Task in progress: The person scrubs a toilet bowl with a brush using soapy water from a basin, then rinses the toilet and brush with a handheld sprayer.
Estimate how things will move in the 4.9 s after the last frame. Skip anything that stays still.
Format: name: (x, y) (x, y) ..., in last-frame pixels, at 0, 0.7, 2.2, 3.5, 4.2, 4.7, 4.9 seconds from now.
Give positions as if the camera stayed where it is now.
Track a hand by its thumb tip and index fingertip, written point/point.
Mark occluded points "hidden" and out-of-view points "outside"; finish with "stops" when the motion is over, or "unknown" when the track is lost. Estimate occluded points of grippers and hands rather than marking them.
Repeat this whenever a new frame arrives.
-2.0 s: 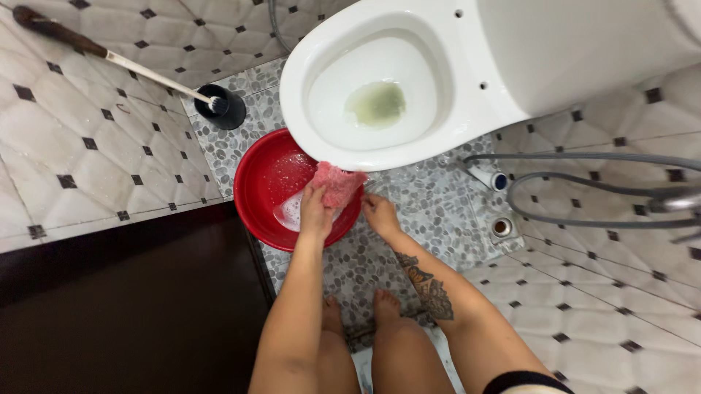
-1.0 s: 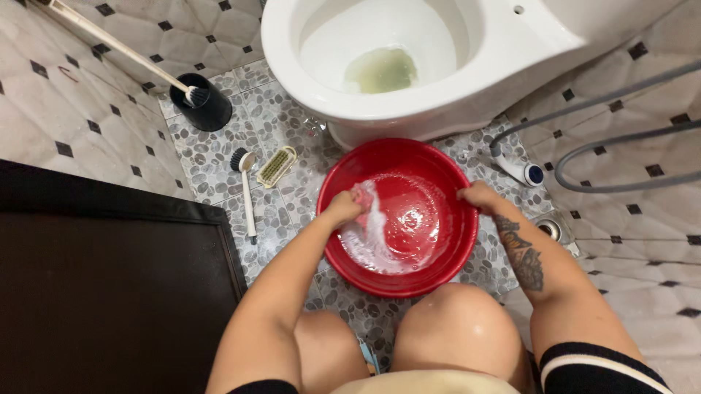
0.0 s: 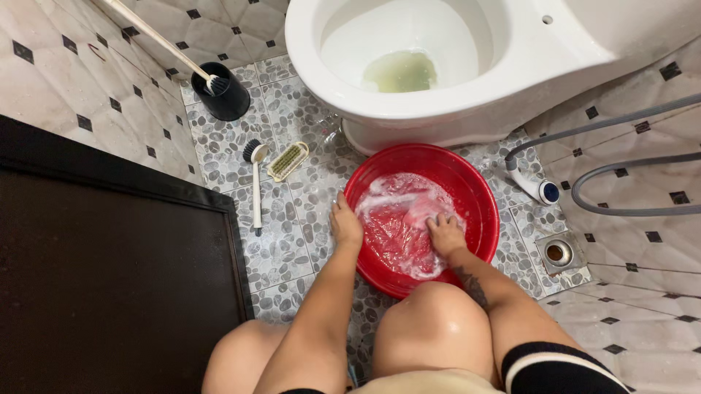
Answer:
red plastic basin: (421, 221) (436, 225) stops
pink cleaning cloth: (425, 217) (320, 94) hidden (358, 141) (366, 154) (372, 163) (374, 167)
left hand: (348, 210)/(341, 189) (319, 88)/(308, 88) (395, 108)/(386, 99) (359, 129)/(366, 110) (368, 130)/(376, 105) (382, 145)/(387, 133) (388, 134)/(397, 121)
right hand: (433, 231)/(430, 221) (367, 91)/(369, 60) (363, 97)/(380, 57) (350, 112)/(368, 65) (344, 113)/(360, 65) (349, 111)/(364, 62) (347, 108)/(364, 59)

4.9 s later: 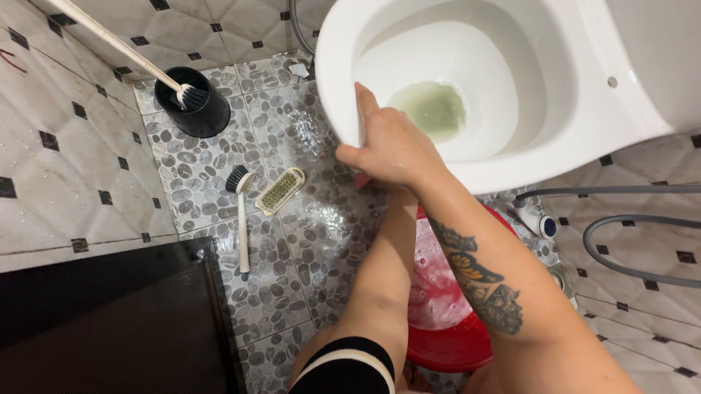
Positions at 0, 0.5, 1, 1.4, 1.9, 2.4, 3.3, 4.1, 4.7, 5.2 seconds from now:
red plastic basin: (449, 285) (449, 285) (449, 285) (449, 285) (449, 285) (449, 285) (341, 256) (329, 235) stops
pink cleaning cloth: (360, 180) (373, 149) (339, 177) (478, 141) (325, 56) (421, 233) (335, 221) (323, 221) outside outside
short white brush with black bristles: (241, 217) (241, 217) (241, 217) (241, 217) (241, 217) (241, 217) (241, 217) (170, 204) hidden (338, 16)
left hand: (379, 148)/(389, 133) (350, 111)/(360, 100) (335, 165)/(346, 165) (386, 157)/(395, 145) (311, 148)/(314, 142) (316, 180)/(315, 177) (266, 192)/(262, 175) (215, 205)/(207, 210) (219, 73)/(211, 24) (330, 30)/(332, 47)
right hand: (346, 149)/(364, 81) (341, 124)/(359, 49) (365, 212)/(361, 194) (482, 154)/(486, 141) (318, 101)/(339, 43) (424, 239)/(431, 217) (416, 199)/(419, 166) (326, 255)/(315, 231) outside outside

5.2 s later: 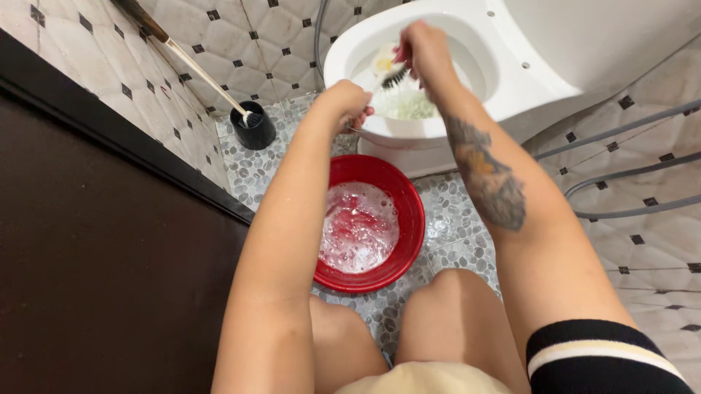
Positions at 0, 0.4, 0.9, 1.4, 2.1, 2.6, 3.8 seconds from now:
pink cleaning cloth: (403, 53) (347, 212) stops
short white brush with black bristles: (372, 85) (371, 100) (404, 134) (431, 182) (394, 186) (420, 167) (382, 197)
left hand: (368, 98)/(369, 108) (365, 124)/(363, 119) (399, 181)/(398, 171) (368, 191)/(340, 181) (366, 184)/(346, 175) (357, 192)/(346, 182) (362, 232)/(340, 215)
right hand: (410, 32)/(403, 54) (355, 186)/(350, 186) (406, 166)/(406, 164) (432, 210)/(431, 210) (394, 213)/(390, 225) (414, 183)/(405, 190) (369, 213)/(370, 226)

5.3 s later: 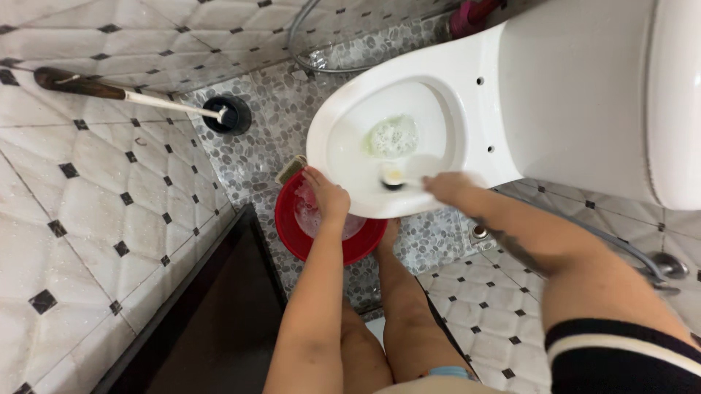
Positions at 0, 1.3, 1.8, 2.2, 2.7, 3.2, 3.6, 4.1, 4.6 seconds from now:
short white brush with black bristles: (414, 183) (364, 164) (400, 128) (430, 186) (451, 112) (428, 168) (404, 160) (384, 163) (391, 163)
left hand: (337, 190)/(306, 168) (331, 171)/(310, 160) (328, 172)/(308, 160) (334, 166)/(312, 154) (393, 189)/(373, 165) (383, 189)/(370, 161) (343, 177)/(313, 165) stops
right hand: (428, 189)/(426, 183) (367, 159)/(378, 156) (386, 145)/(398, 138) (448, 195)/(438, 187) (470, 136)/(458, 110) (448, 166)/(443, 161) (419, 180)/(417, 164) (379, 179)/(383, 184) (394, 158)/(387, 167)

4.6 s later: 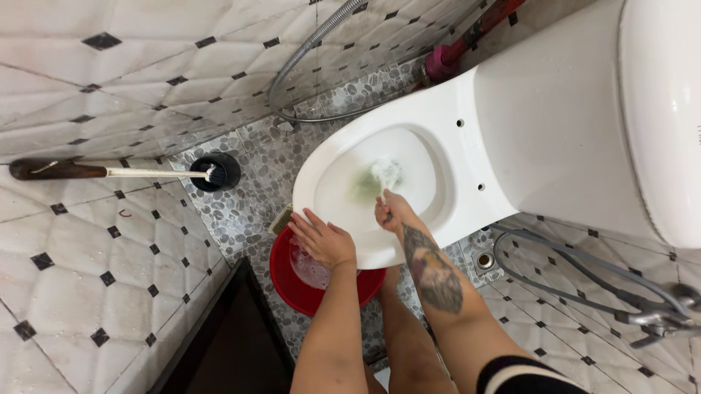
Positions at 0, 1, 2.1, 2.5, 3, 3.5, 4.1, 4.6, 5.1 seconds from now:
short white brush with black bristles: (383, 193) (347, 188) (400, 233) (404, 188) (401, 177) (387, 190) (383, 197) (381, 188) (392, 191)
right hand: (386, 188)/(379, 197) (357, 201)/(356, 191) (414, 249)/(412, 244) (415, 205)/(416, 194) (409, 183)/(401, 174) (387, 202)/(387, 206) (380, 199)/(380, 211) (387, 189)/(378, 196) (394, 192)/(399, 206)

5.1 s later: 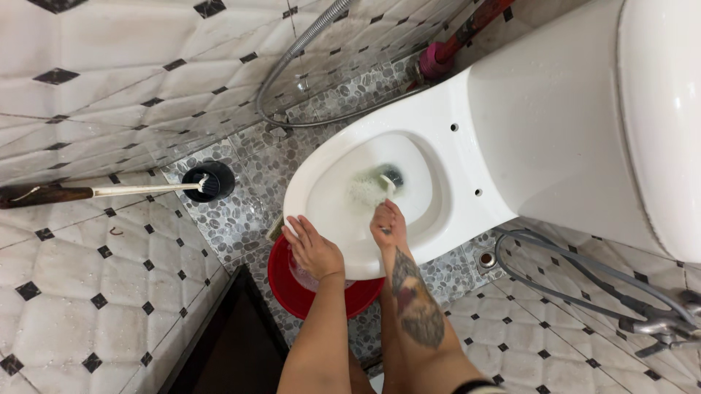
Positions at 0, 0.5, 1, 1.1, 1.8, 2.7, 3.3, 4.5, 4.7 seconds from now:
short white brush with black bristles: (388, 199) (381, 198) (375, 207) (375, 205) (364, 190) (336, 234) (419, 151) (397, 177) (398, 173)
left hand: (315, 237)/(300, 215) (315, 238)/(300, 217) (314, 238)/(297, 218) (313, 239)/(296, 217) (316, 237)/(302, 216) (315, 233)/(303, 215) (354, 236)/(328, 228) (350, 225)/(325, 209) (350, 227)/(326, 211)
right hand: (390, 201)/(396, 215) (375, 200)/(383, 210) (371, 223)/(369, 225) (371, 219)/(370, 220) (361, 210)/(370, 203) (351, 257)/(350, 249) (448, 147)/(439, 140) (392, 166)/(390, 178) (396, 167)/(397, 180)

